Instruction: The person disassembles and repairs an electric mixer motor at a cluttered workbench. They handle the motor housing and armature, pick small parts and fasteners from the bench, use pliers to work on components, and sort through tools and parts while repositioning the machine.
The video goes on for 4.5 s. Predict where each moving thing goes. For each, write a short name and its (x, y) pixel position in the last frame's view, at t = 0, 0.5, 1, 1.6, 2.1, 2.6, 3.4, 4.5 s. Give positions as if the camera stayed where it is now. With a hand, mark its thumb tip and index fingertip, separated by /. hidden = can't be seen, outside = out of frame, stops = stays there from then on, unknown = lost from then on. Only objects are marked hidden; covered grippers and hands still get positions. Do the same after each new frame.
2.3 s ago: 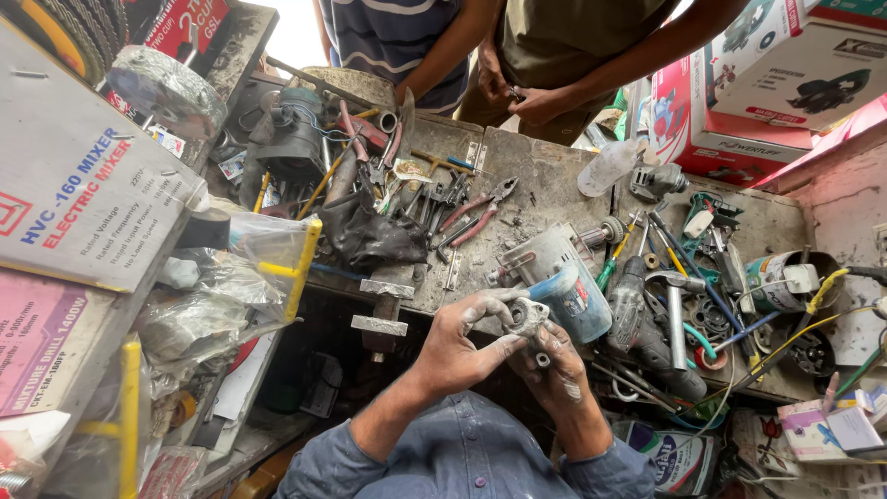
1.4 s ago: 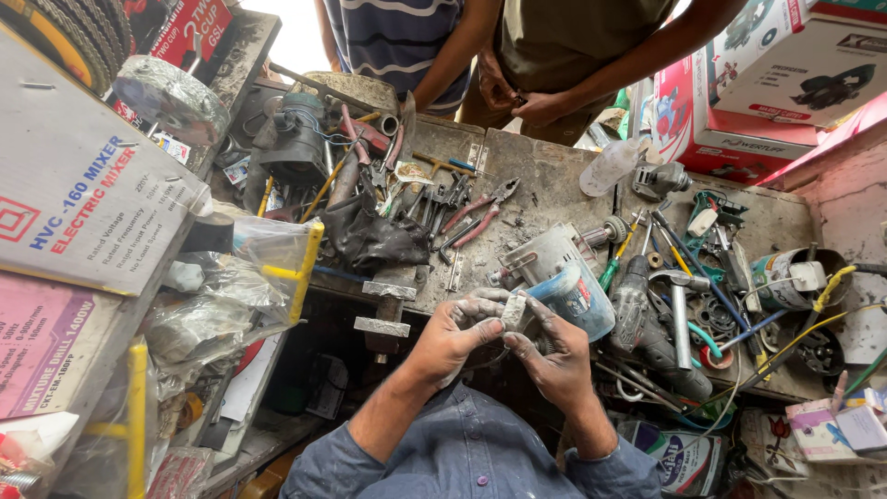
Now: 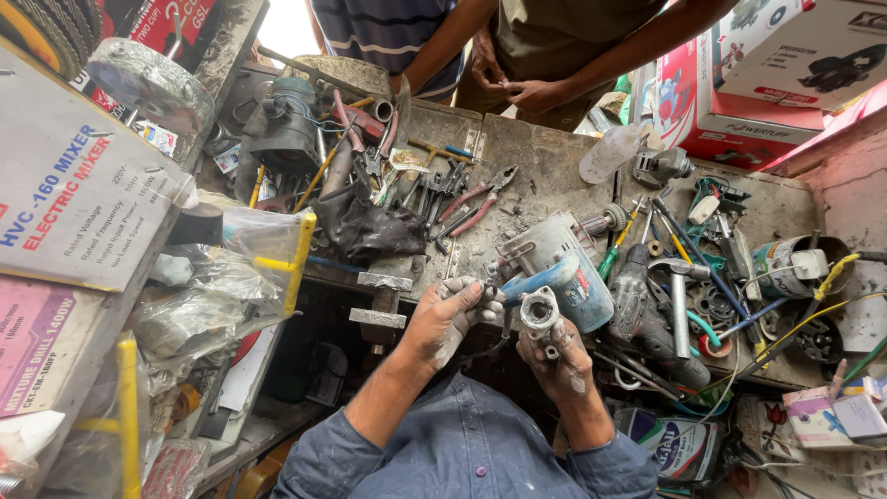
silver metal bearing housing: (539, 312) (559, 314) (567, 322) (543, 316) (516, 309) (477, 280) (468, 284) (479, 309)
metal gear spindle: (549, 347) (566, 353) (573, 359) (547, 346) (526, 340) (528, 336) (519, 312) (504, 322)
left hand: (477, 286)/(487, 292) (479, 258)/(470, 261) (465, 257)/(470, 254) (537, 344)/(532, 289) (520, 340)/(517, 286) (492, 307)/(468, 258) (480, 314)/(464, 258) (470, 334)/(492, 281)
right hand: (562, 322)/(529, 330) (580, 328)/(549, 332) (586, 336)/(550, 322) (561, 324)/(535, 325) (540, 317)/(516, 326) (533, 311)/(516, 287) (506, 318)/(507, 289) (502, 334)/(498, 306)

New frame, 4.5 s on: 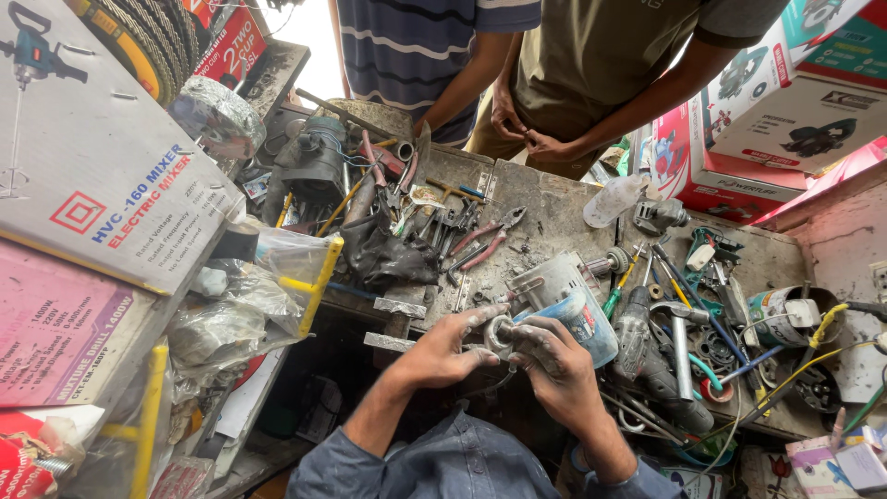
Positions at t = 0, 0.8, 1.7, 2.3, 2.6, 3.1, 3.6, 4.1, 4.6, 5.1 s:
silver metal bearing housing: (499, 333) (475, 301) hidden hidden hidden hidden (474, 282) stops
metal gear spindle: (521, 347) (540, 321) (546, 326) (423, 294) (422, 295) (440, 295) (484, 321) (495, 334) (471, 333) (450, 336)
dirty black rag: (391, 258) (391, 258) (391, 258) (391, 258) (391, 258) (391, 258) (390, 253) (374, 224) (375, 240) (375, 240)
left hand: (488, 358)/(510, 308) (476, 330)/(483, 281) (483, 296)/(486, 265) (367, 280)/(369, 273) (365, 279)/(367, 272) (375, 283)/(376, 277) (412, 283)/(417, 258) (381, 262)/(379, 237) (467, 351)/(466, 318) (445, 349)/(441, 336)
right hand: (519, 359)/(516, 330) (554, 326)/(539, 305) (533, 336)/(541, 323) (411, 300)/(419, 280) (411, 303)/(418, 280) (442, 302)/(436, 285) (505, 316)/(476, 312) (514, 332)/(488, 331) (492, 332)/(474, 322) (470, 329)/(453, 323)

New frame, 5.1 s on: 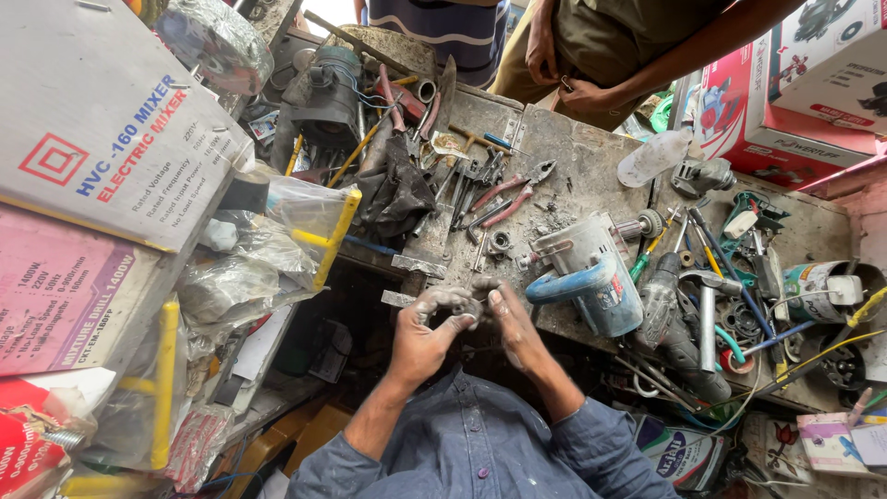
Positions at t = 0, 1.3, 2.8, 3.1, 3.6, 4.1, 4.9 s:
metal gear spindle: (474, 302) (410, 318) (476, 312) (476, 313) (477, 312) (476, 303) (446, 294)
small blue-handled screwdriver: (496, 140) (496, 140) (547, 304) (540, 305) (555, 285) (561, 286) (576, 289)
left hand: (470, 316)/(466, 303) (435, 322)/(421, 309) (482, 320)/(488, 303) (483, 320)/(487, 303) (483, 321)/(488, 303) (488, 314)/(485, 295) (421, 271)/(448, 281)
right hand: (495, 295)/(477, 287) (520, 151)/(521, 143) (515, 308)/(520, 301) (508, 310)/(512, 299) (523, 301)/(524, 293) (526, 298)/(532, 287) (539, 287)/(549, 283)

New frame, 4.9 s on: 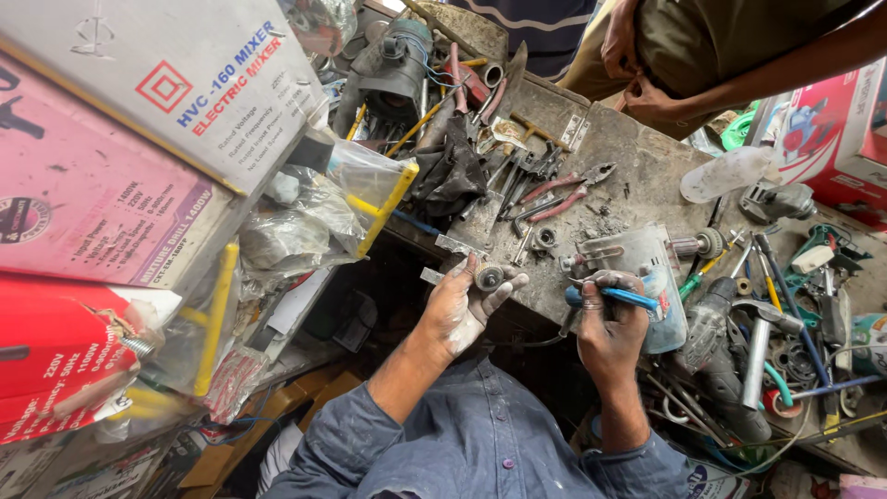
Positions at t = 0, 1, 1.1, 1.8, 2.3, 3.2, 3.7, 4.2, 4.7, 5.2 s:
metal gear spindle: (489, 279) (446, 268) (451, 259) (456, 253) (459, 251) (472, 256) (475, 252) (475, 252) (479, 251) (468, 251)
small blue-handled screwdriver: (624, 295) (545, 277) (542, 263) (573, 228) (590, 208) stops
left hand: (467, 252)/(493, 266) (445, 256)/(455, 253) (459, 265)/(461, 251) (470, 246)/(459, 232) (476, 247)/(461, 234) (493, 247)/(473, 237) (494, 243)/(473, 236) (493, 244)/(472, 235) (499, 246)/(477, 236) (486, 245)/(470, 232)
right hand: (587, 287)/(598, 284) (530, 296)/(549, 274) (532, 284)/(550, 267) (593, 211)/(609, 192) (536, 219)/(527, 204) outside outside outside outside (790, 290)/(806, 289)

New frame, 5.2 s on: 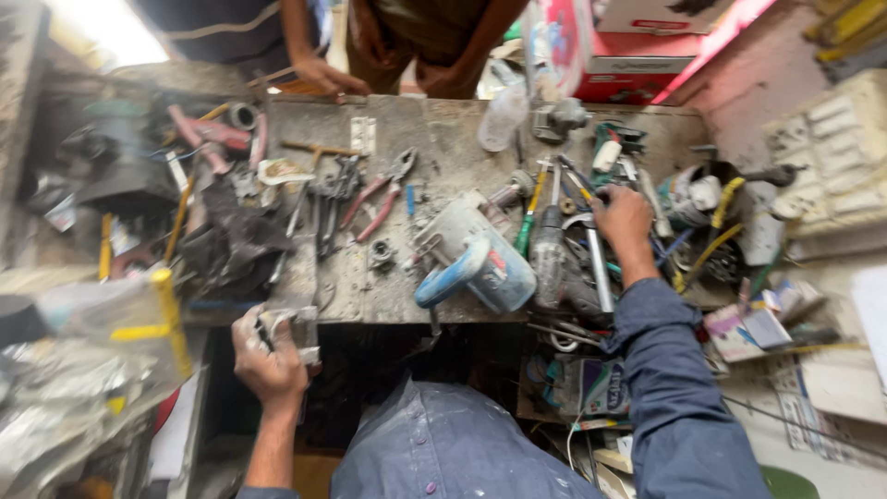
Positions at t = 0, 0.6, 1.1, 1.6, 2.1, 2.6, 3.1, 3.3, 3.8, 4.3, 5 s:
metal gear spindle: (269, 330) (227, 356) (220, 362) (217, 369) (216, 365) (207, 367) (192, 367) (189, 362) (236, 344) (252, 339) (255, 337)
yellow-handled screwdriver: (583, 193) (485, 279) (382, 370) (361, 378) (329, 392) (294, 408) (275, 395) (268, 390) (349, 371) (247, 403) (275, 381)
bench vise sliding jaw and screw: (302, 356) (302, 356) (302, 356) (302, 356) (294, 360) (263, 371) (292, 355) (267, 363) (315, 348) (263, 361) (273, 357)
left hand: (284, 315)/(265, 307) (246, 356)/(225, 338) (245, 364)/(221, 340) (240, 372)/(218, 348) (235, 379)/(214, 349) (223, 384)/(205, 353) (211, 383)/(190, 352) (205, 380)/(190, 350) (240, 360)/(230, 330) (248, 358)/(249, 324) (253, 356)/(250, 323)
right hand: (592, 199)/(604, 192) (576, 173)/(594, 175) (376, 384)/(375, 373) (352, 393)/(350, 381) (277, 376)/(267, 361) (251, 398)/(230, 434) (233, 394)/(237, 384) (192, 397)/(179, 401) (326, 383)/(334, 371) (212, 391)/(190, 428) (198, 397)/(188, 415)

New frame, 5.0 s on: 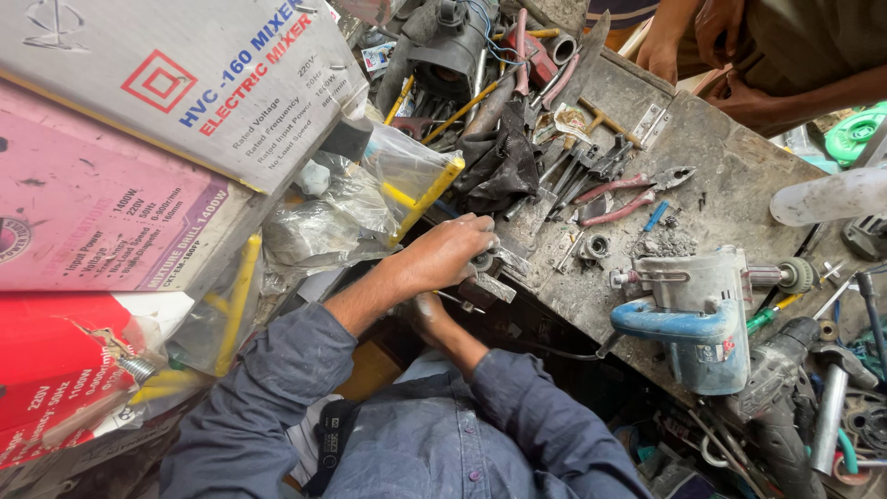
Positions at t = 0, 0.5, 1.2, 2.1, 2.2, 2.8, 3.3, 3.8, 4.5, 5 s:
yellow-handled screwdriver: (443, 295) (497, 324) hidden hidden hidden hidden hidden (510, 340) (585, 272) (659, 326)
left hand: (470, 272)/(488, 246) (469, 275)/(478, 253) (459, 269)/(480, 249) (466, 270)/(488, 249) (468, 269)/(489, 244) (473, 270)/(490, 248) (473, 274)/(488, 250) (471, 271)/(487, 251) (493, 283)/(502, 253) (502, 272)/(488, 260)
right hand: (401, 272)/(383, 279) (492, 340)/(480, 346) (414, 283)/(407, 271) (419, 269)/(409, 261) (418, 265)/(407, 257) (411, 273)/(403, 263) (393, 264)/(382, 253) (481, 344)/(494, 374) (566, 305)/(592, 277) (722, 445)/(731, 429)

